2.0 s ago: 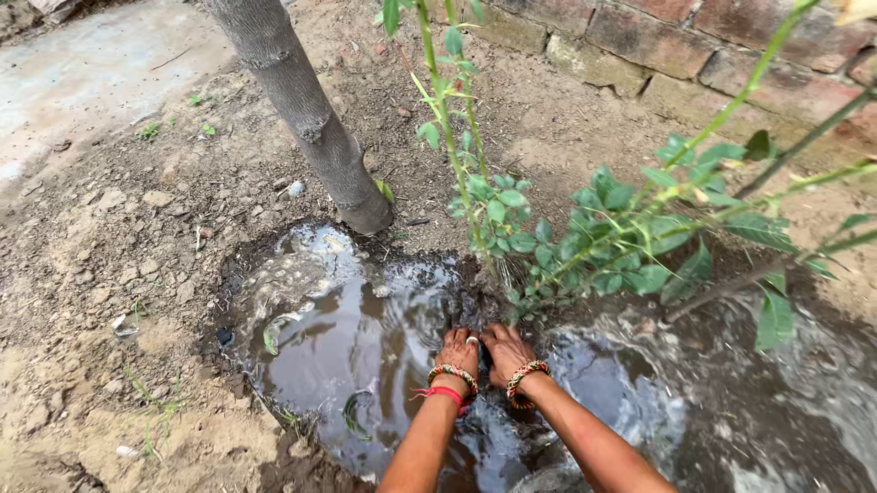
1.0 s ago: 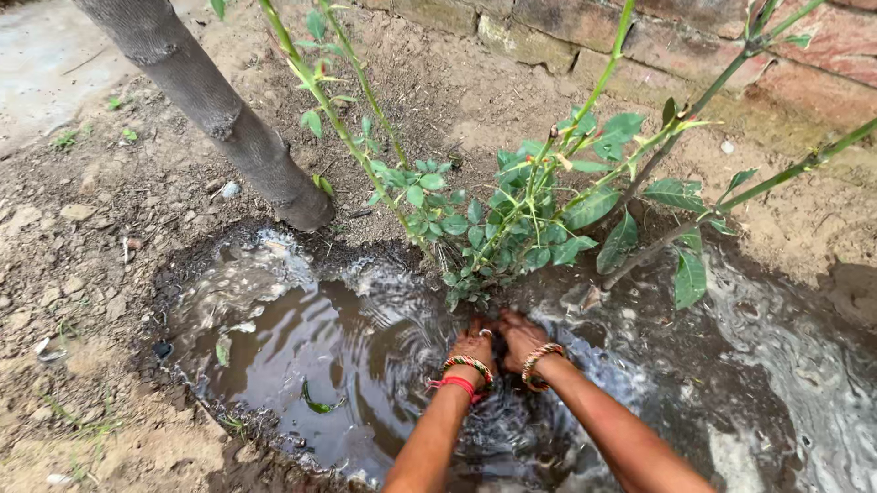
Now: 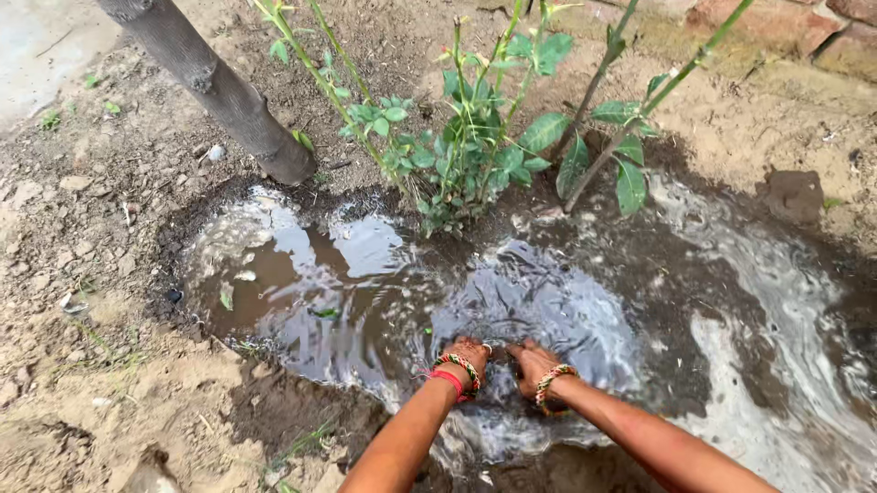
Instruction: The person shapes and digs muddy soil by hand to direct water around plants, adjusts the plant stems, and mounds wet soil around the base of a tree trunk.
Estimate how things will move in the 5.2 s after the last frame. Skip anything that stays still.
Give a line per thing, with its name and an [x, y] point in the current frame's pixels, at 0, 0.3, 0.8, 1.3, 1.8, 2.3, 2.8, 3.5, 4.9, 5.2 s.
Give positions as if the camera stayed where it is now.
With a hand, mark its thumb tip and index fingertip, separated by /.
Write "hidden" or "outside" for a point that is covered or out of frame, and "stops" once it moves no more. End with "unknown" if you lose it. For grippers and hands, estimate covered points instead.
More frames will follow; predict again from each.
left hand: [474, 376]/[482, 357] [450, 403]/[462, 377] [354, 398]/[359, 381] [386, 367]/[384, 347] [406, 383]/[403, 352] [341, 390]/[344, 364] [349, 379]/[351, 351] [346, 388]/[343, 373] [325, 286]/[322, 266] [305, 285]/[295, 260]
right hand: [526, 384]/[510, 353] [495, 402]/[481, 370] [386, 441]/[377, 396] [430, 369]/[426, 337] [421, 391]/[424, 355] [356, 439]/[352, 397] [398, 376]/[396, 354] [357, 424]/[356, 394] [364, 293]/[356, 267] [382, 296]/[375, 269]

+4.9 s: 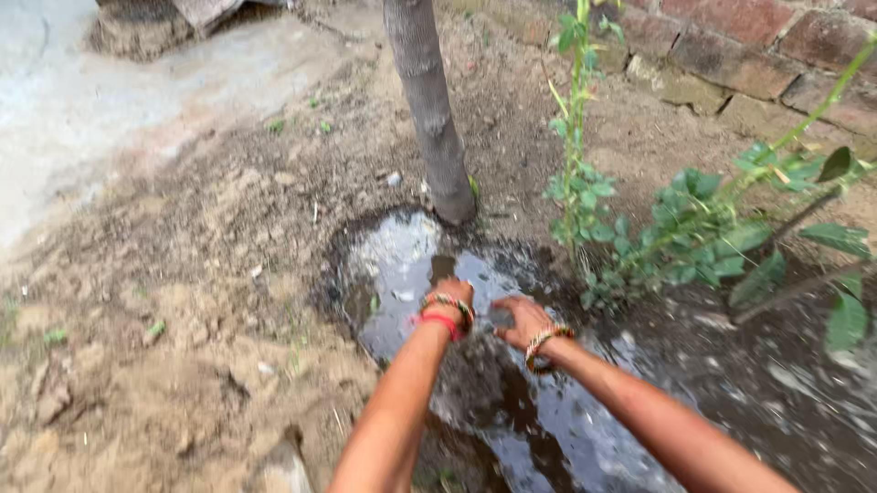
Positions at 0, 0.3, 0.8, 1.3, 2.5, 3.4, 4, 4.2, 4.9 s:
left hand: [463, 315]/[462, 295] [449, 310]/[445, 283] [451, 295]/[450, 266] [461, 273]/[456, 253] [473, 284]/[472, 252] [456, 303]/[463, 280] [483, 298]/[494, 281] [481, 301]/[488, 283] [461, 270]/[464, 266]
right hand: [499, 334]/[496, 305] [518, 343]/[514, 313] [507, 308]/[505, 275] [496, 289]/[499, 257] [489, 271]/[500, 237] [506, 271]/[512, 259] [531, 246]/[565, 240] [510, 266]/[536, 249] [494, 267]/[493, 239]

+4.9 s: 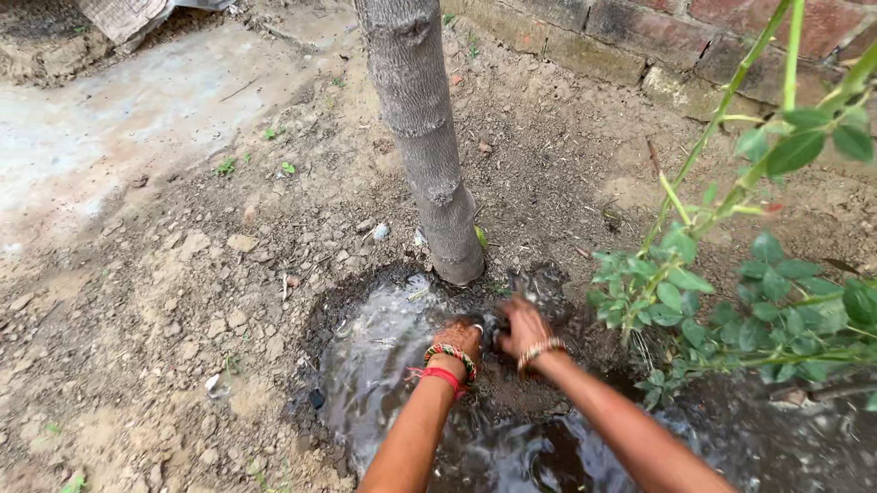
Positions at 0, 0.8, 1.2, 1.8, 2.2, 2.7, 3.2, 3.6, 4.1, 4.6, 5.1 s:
left hand: [470, 348]/[472, 339] [473, 361]/[471, 313] [462, 416]/[462, 380] [482, 429]/[480, 401] [441, 434]/[440, 417] [336, 465]/[341, 437] [315, 435]/[318, 419] [359, 376]/[370, 351] [309, 410]/[315, 402] [279, 421]/[273, 412] [287, 343]/[304, 314]
right hand: [510, 341]/[504, 303] [482, 367]/[482, 311] [495, 412]/[480, 364] [496, 448]/[508, 390] [444, 466]/[451, 420] outside/[357, 447] [365, 456]/[362, 441] [375, 412]/[391, 352] [312, 456]/[329, 407] [300, 442]/[286, 428] [341, 362]/[344, 306]

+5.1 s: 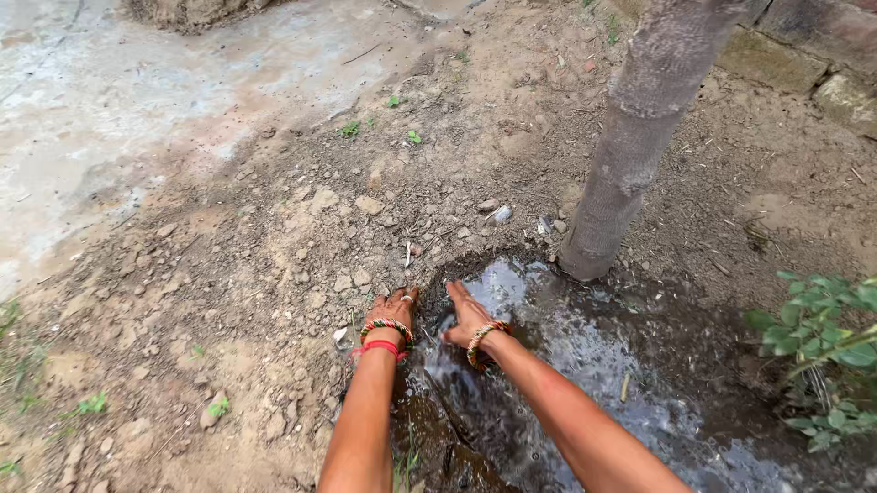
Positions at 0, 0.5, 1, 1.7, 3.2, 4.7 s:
left hand: [399, 309]/[416, 283] [399, 321]/[413, 305] [358, 373]/[358, 373] [513, 372]/[520, 344] [440, 431]/[447, 422] [547, 358]/[545, 340]
right hand: [447, 336]/[454, 282] [423, 365]/[431, 311] [367, 431]/[370, 396] [541, 385]/[540, 341] [496, 467]/[470, 441] [610, 298]/[611, 256]

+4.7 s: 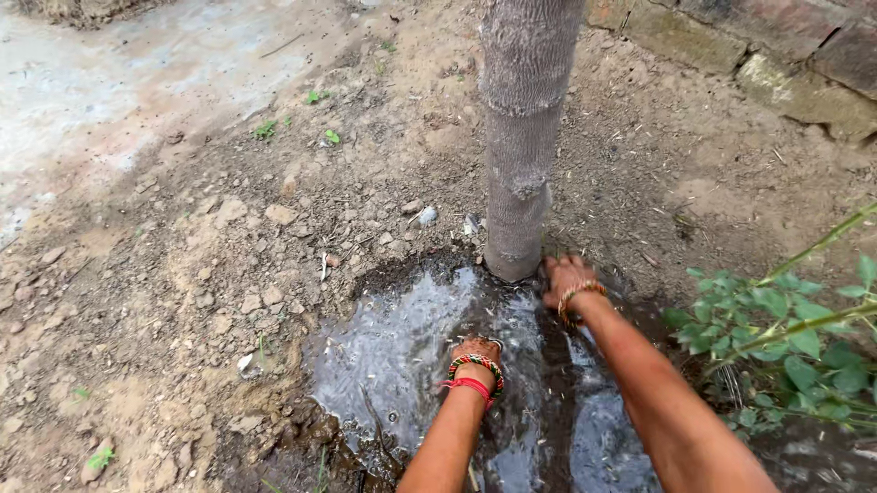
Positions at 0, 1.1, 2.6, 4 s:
right hand: [552, 300]/[552, 256] [576, 286]/[607, 239] [591, 292]/[640, 262] [560, 289]/[568, 250]

